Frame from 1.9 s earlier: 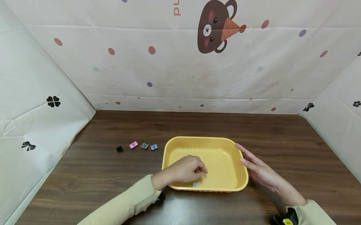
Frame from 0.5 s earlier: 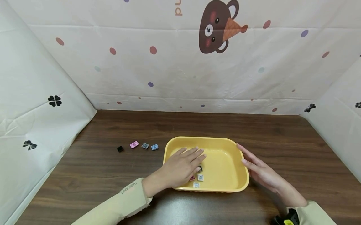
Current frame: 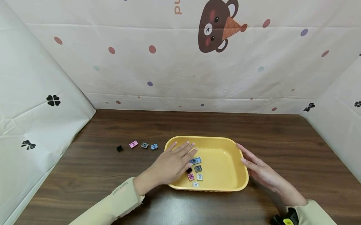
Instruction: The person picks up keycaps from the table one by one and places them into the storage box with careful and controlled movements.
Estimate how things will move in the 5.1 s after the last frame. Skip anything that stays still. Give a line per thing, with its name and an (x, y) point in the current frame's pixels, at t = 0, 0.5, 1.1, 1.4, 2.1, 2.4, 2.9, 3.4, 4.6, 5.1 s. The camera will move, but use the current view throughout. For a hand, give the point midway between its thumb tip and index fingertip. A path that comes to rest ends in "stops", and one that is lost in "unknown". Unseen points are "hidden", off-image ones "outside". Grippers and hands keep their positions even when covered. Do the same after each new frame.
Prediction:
left hand: (196, 159) (187, 154) (170, 146) (163, 143) (160, 138) (160, 137) (160, 137) (161, 139) (158, 149) (158, 147)

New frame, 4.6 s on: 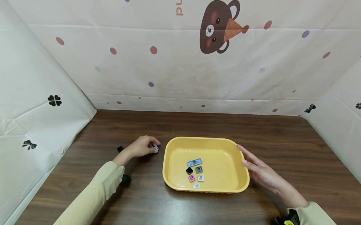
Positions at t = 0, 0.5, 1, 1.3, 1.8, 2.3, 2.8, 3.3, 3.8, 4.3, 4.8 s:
small light blue keycap: (156, 148) (156, 147) (157, 144) (159, 144) (165, 147) (172, 148) (184, 150) (192, 154) (203, 164) (207, 173) (207, 177)
left hand: (159, 149) (159, 148) (159, 144) (161, 145) (168, 149) (177, 150) (188, 152) (198, 157) (208, 166) (211, 176) (214, 180)

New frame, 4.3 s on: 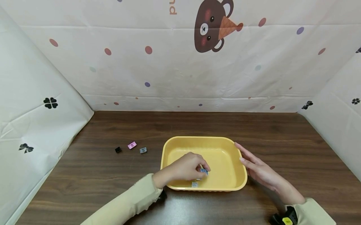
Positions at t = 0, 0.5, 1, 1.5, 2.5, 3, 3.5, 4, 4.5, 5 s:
small light blue keycap: (204, 172) (205, 176) (205, 180) stops
left hand: (209, 175) (211, 178) (211, 171) (205, 169) (184, 157) (172, 151) (164, 146) (156, 140) (151, 138) (149, 140)

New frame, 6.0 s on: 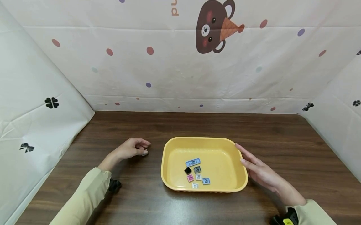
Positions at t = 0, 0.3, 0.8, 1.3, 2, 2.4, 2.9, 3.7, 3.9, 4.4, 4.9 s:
gray keycap: (144, 152) (145, 152) (146, 152) (148, 150) (151, 149) (155, 147) (161, 149) (172, 152) (174, 153) (180, 158) (184, 164)
left hand: (148, 149) (148, 152) (147, 153) (149, 152) (153, 150) (158, 149) (164, 151) (174, 154) (176, 155) (182, 161) (187, 167)

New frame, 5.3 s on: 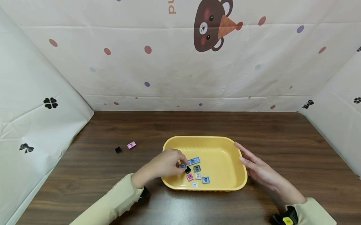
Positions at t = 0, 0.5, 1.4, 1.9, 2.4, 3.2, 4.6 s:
left hand: (186, 170) (183, 172) (189, 161) (187, 158) (181, 155) (165, 149) (142, 138)

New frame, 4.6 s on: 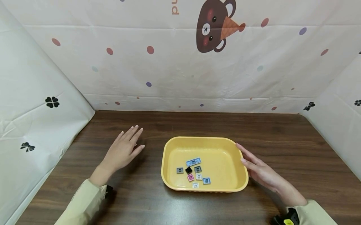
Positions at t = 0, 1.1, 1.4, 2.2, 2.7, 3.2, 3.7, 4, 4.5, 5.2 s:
pink keycap: (133, 145) (133, 145) (133, 145) (133, 145) (134, 147) (135, 145) (139, 145) (141, 146) (148, 147) (164, 151)
left hand: (143, 138) (136, 134) (135, 137) (135, 145) (135, 146) (136, 145) (139, 147) (142, 147) (151, 148) (167, 152)

